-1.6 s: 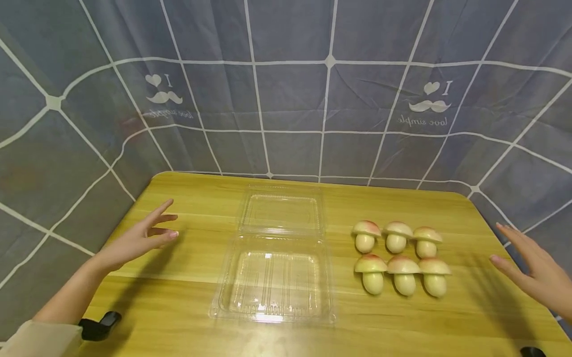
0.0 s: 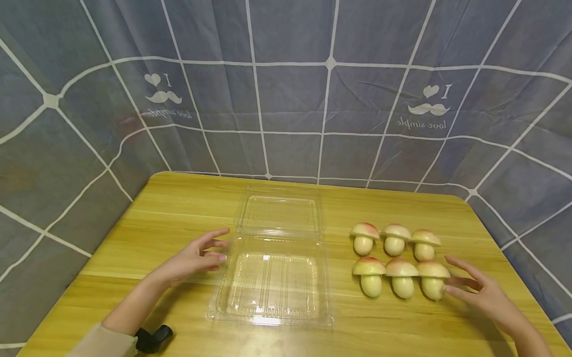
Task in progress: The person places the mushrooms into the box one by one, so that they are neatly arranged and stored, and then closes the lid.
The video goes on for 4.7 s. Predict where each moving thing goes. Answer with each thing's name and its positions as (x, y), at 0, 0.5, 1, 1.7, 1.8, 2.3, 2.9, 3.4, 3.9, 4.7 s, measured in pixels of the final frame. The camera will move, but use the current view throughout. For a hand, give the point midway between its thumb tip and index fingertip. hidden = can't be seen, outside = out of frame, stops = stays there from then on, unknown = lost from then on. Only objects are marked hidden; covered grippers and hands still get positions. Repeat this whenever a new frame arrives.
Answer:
cream mushroom with reddish cap: (433, 279) (433, 279) (433, 279) (433, 278) (433, 278) (437, 276) (440, 272) (436, 263) (423, 255) (393, 251)
right hand: (445, 271) (438, 272) (433, 273) (434, 272) (434, 272) (439, 271) (442, 267) (439, 258) (425, 250) (393, 247)

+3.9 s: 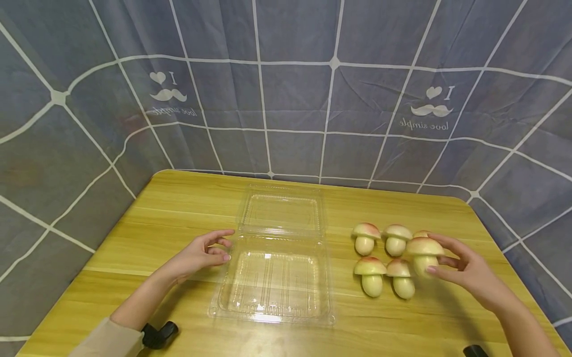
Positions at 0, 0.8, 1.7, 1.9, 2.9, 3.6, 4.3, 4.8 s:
cream mushroom with reddish cap: (425, 256) (394, 251) (351, 248) (340, 245) (295, 236) (261, 245) (253, 254) (252, 257)
right hand: (426, 251) (395, 247) (350, 244) (338, 242) (292, 233) (255, 243) (247, 252) (246, 254)

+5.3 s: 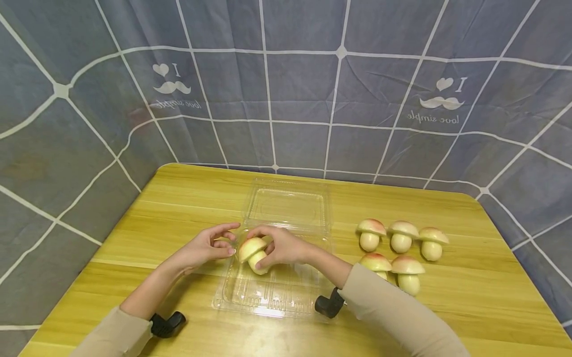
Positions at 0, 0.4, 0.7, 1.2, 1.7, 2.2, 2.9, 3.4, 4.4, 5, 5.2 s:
right hand: (248, 255) (247, 258) (247, 258) (247, 258) (248, 258) (248, 257) (254, 248) (272, 242) (326, 238) (357, 241) (373, 241)

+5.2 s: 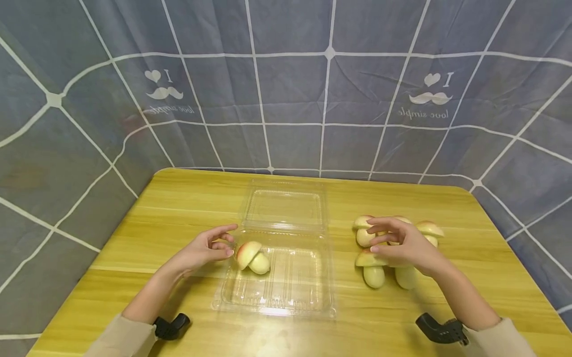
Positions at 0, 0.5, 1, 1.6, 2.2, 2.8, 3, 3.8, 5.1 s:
right hand: (368, 236) (391, 233) (405, 233) (422, 234) (441, 235) (442, 235) (440, 234) (432, 234) (428, 232)

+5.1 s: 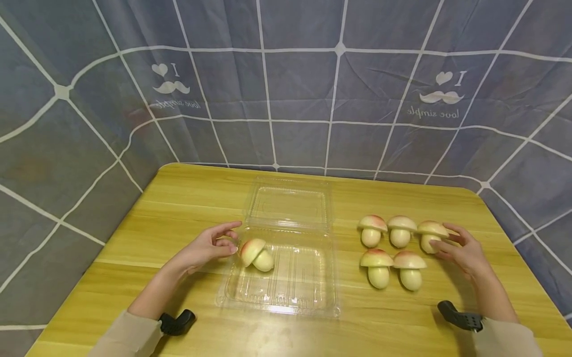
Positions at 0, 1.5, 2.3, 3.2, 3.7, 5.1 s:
cream mushroom with reddish cap: (432, 237) (445, 228) (416, 224) (349, 232) (319, 242) (288, 252)
right hand: (435, 234) (453, 227) (422, 222) (350, 229) (319, 238) (286, 250)

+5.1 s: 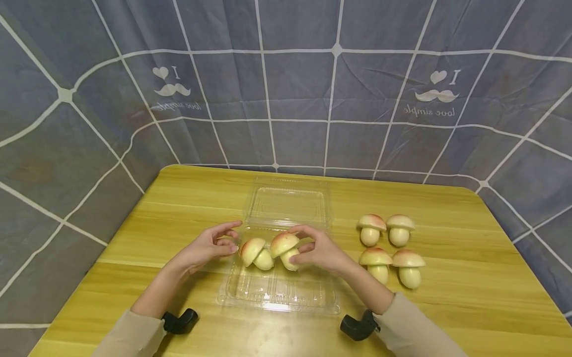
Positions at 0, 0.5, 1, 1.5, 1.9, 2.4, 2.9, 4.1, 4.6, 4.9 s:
right hand: (285, 248) (282, 250) (281, 251) (281, 250) (282, 250) (288, 246) (303, 236) (383, 230) (408, 235) (417, 241)

